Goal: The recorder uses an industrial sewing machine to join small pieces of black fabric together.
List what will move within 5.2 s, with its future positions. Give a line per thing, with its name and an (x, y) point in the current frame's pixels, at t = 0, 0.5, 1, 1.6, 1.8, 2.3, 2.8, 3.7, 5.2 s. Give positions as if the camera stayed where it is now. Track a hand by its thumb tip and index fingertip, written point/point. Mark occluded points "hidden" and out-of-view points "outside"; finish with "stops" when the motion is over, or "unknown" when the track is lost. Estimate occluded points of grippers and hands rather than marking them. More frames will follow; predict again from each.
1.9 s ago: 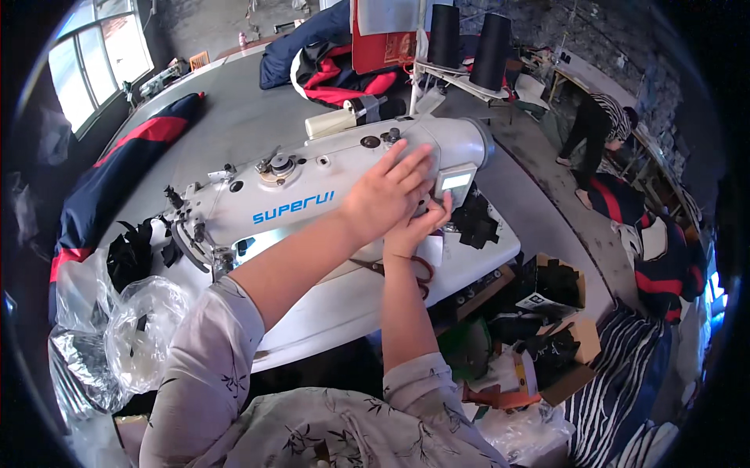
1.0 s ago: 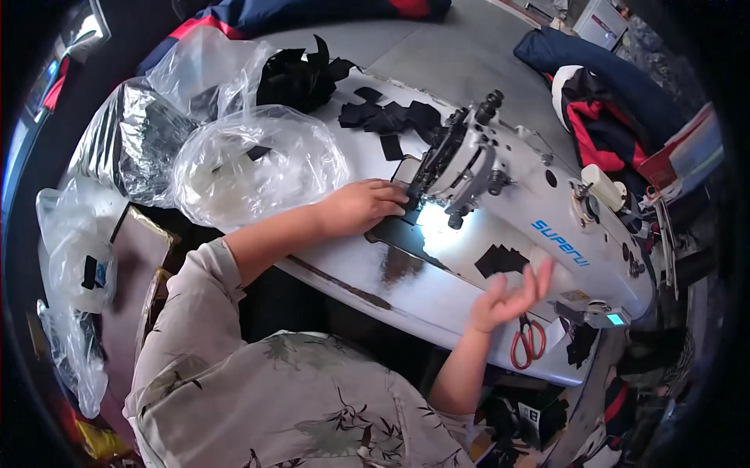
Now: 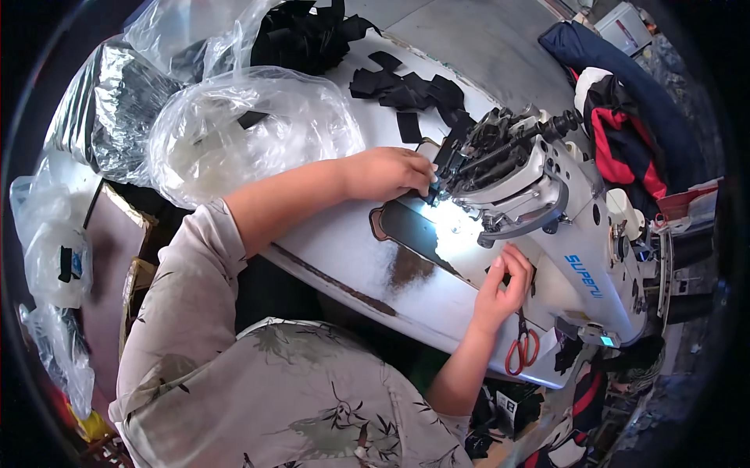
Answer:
chain of black fabric pieces: (412, 94) (418, 97) (387, 100) (384, 98) (385, 95) (407, 140) (414, 144) (428, 114) (429, 112)
small black fabric patch: hidden hidden hidden hidden hidden (363, 281) (374, 274) (401, 270) (457, 265)
left hand: (407, 191)/(423, 194) (411, 195)/(426, 193) (386, 226)/(421, 205) (400, 199)/(423, 196) (399, 193)/(418, 191) (407, 258)/(413, 233) (399, 232)/(423, 223) (405, 201)/(424, 197) (399, 212)/(420, 204)
right hand: (500, 256)/(503, 252) (499, 256)/(502, 249) (495, 254)/(497, 248) (491, 254)/(493, 249) (490, 254)/(492, 250) (484, 251)/(488, 248) (463, 258)/(468, 253) (397, 281)/(407, 266) (458, 263)/(463, 253)

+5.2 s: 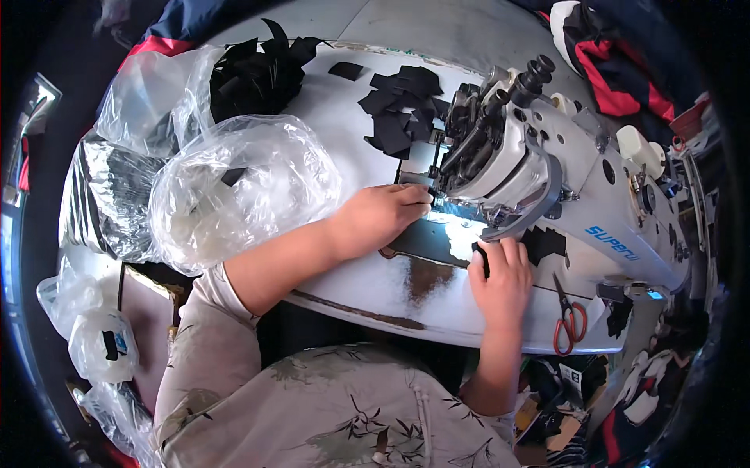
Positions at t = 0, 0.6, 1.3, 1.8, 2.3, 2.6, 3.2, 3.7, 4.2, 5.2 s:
chain of black fabric pieces: (402, 110) (403, 108) (379, 80) (370, 88) stops
long black fabric strip: hidden hidden hidden hidden (343, 122) (403, 198) (406, 202) stops
small black fabric patch: (480, 257) (485, 256) (531, 245) (535, 245) (526, 247) (492, 247) (418, 250) hidden hidden hidden
left hand: (405, 221)/(424, 207) (408, 222)/(426, 207) (369, 130)/(377, 98) (255, 90)/(250, 82) (366, 189)/(366, 180) (407, 274)/(411, 263) (401, 275)/(415, 217) (398, 277)/(412, 208) (394, 258)/(409, 236) (393, 263)/(411, 246)
right hand: (479, 256)/(482, 244) (478, 254)/(484, 239) (540, 247)/(551, 234) (561, 240)/(562, 241) (536, 238)/(544, 228) (505, 249)/(512, 233) (421, 242)/(421, 228) (430, 268)/(421, 262) (424, 279)/(418, 268) (426, 285)/(417, 271)

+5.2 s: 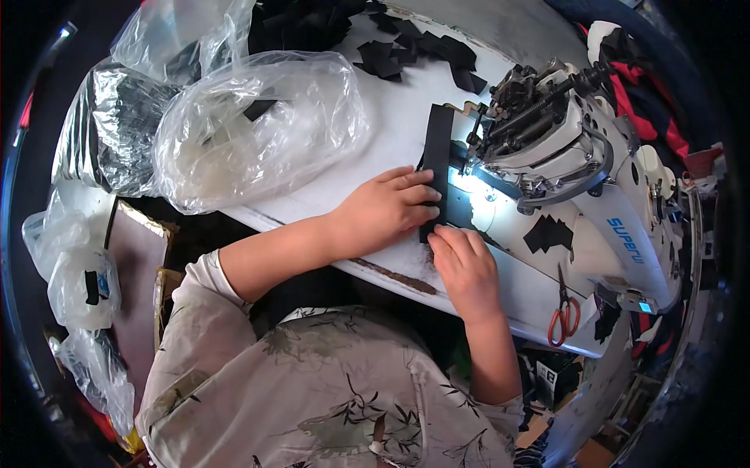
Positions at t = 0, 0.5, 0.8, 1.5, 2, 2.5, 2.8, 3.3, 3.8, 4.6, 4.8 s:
long black fabric strip: (437, 166) (461, 140) (467, 133) (467, 126) (465, 135) (469, 128) (473, 123) (468, 117) (392, 132) (393, 120) (405, 151)
left hand: (411, 226)/(432, 211) (434, 195)/(448, 184) (433, 186)/(449, 175) (437, 185)/(453, 175) (423, 191)/(441, 181) (431, 169)/(450, 164) (432, 165)/(452, 159) (435, 167)/(449, 160) (423, 193)/(449, 176) (429, 174)/(451, 163) (424, 187)/(443, 176)
right hand: (440, 253)/(435, 237) (454, 223)/(452, 211) (454, 215)/(450, 199) (453, 216)/(457, 199) (449, 225)/(457, 209) (449, 223)/(458, 205) (450, 224)/(456, 205) (459, 220)/(466, 205) (471, 216)/(476, 203) stops

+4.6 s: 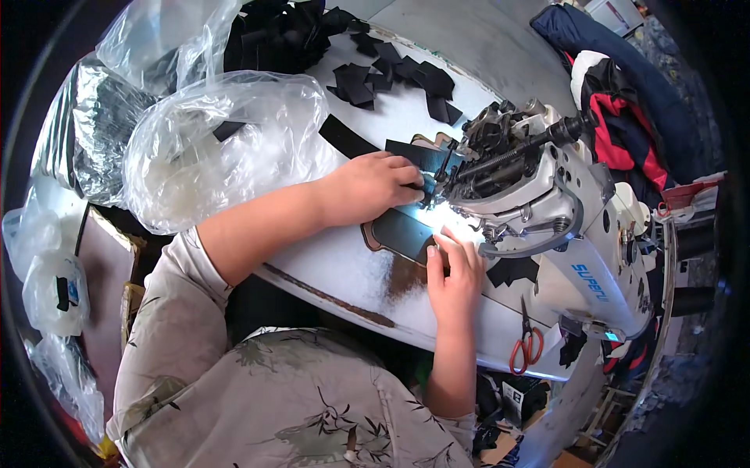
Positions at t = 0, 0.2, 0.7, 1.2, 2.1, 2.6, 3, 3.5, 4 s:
red-handled scissors: (526, 342) (526, 342) (526, 342) (526, 342) (526, 342) (526, 342) (526, 342) (526, 342) (528, 320)
long black fabric strip: (362, 149) (372, 181) (396, 266) (396, 254) (405, 234) (387, 178) (382, 179) (384, 174) (380, 205)
left hand: (394, 205)/(418, 195) (388, 218)/(409, 208) (392, 256)/(409, 239) (391, 241)/(409, 219) (401, 224)/(419, 199) (400, 267)/(414, 225) (398, 263)/(415, 220) (399, 258)/(415, 217) (387, 274)/(406, 240)
right hand: (434, 250)/(438, 237) (435, 250)/(440, 238) (427, 256)/(427, 240) (392, 275)/(412, 243) (386, 281)/(409, 244) (453, 259)/(450, 239) (437, 250)/(450, 226) (431, 250)/(453, 222) (512, 326)/(524, 315)

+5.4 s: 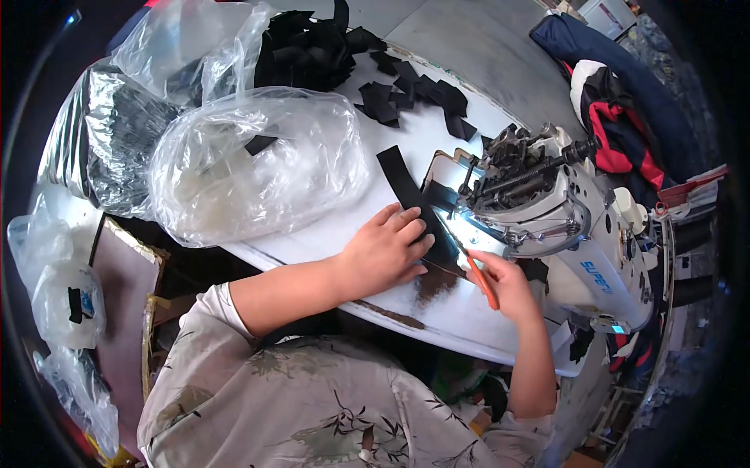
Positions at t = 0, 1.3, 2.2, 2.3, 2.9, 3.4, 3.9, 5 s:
red-handled scissors: (471, 262) (451, 297) (458, 301) (454, 300) (469, 314) (479, 317) (502, 318) (502, 318)
long black fabric strip: (415, 205) (413, 256) (402, 279) (403, 279) (408, 288) (383, 267) (384, 292) (394, 261)
left hand: (418, 271)/(429, 240) (411, 238)/(419, 231) (404, 253)/(447, 234) (402, 253)/(447, 230) (403, 273)/(431, 256) (390, 325)/(411, 293) (385, 339)/(401, 325) (389, 252)/(409, 237)
right hand: (470, 282)/(467, 252) (452, 318)/(464, 281) (467, 322)/(465, 288) (464, 320)/(462, 287) (470, 325)/(479, 302) (479, 331)/(487, 308) (421, 338)/(431, 310) (430, 298)/(429, 290)

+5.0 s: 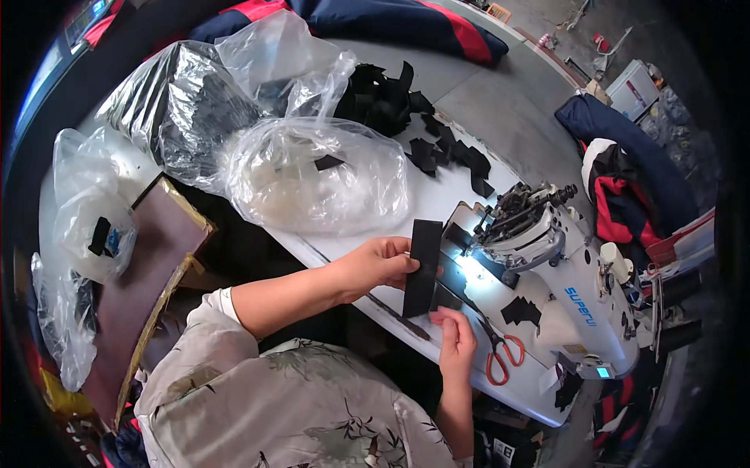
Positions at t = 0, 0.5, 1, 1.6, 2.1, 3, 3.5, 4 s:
long black fabric strip: (422, 268) (421, 292) (303, 186) (313, 193) stops
long black fabric strip: hidden hidden hidden hidden (438, 188) (434, 241) stops
small black fabric patch: hidden hidden hidden hidden hidden (510, 314) (435, 281) (435, 284)
left hand: (417, 263)/(433, 257) (420, 277)/(438, 272) (329, 212)/(335, 188) (367, 114)/(367, 109) (431, 238)/(442, 228) (418, 298)/(434, 286) (420, 297)/(442, 257) (423, 299)/(442, 264)
right hand: (439, 319)/(439, 312) (421, 326)/(425, 326) (434, 323)/(431, 318) (429, 325)/(427, 320) (408, 323)/(423, 300) (502, 319)/(519, 302) (435, 298)/(447, 266) (439, 293)/(443, 276)

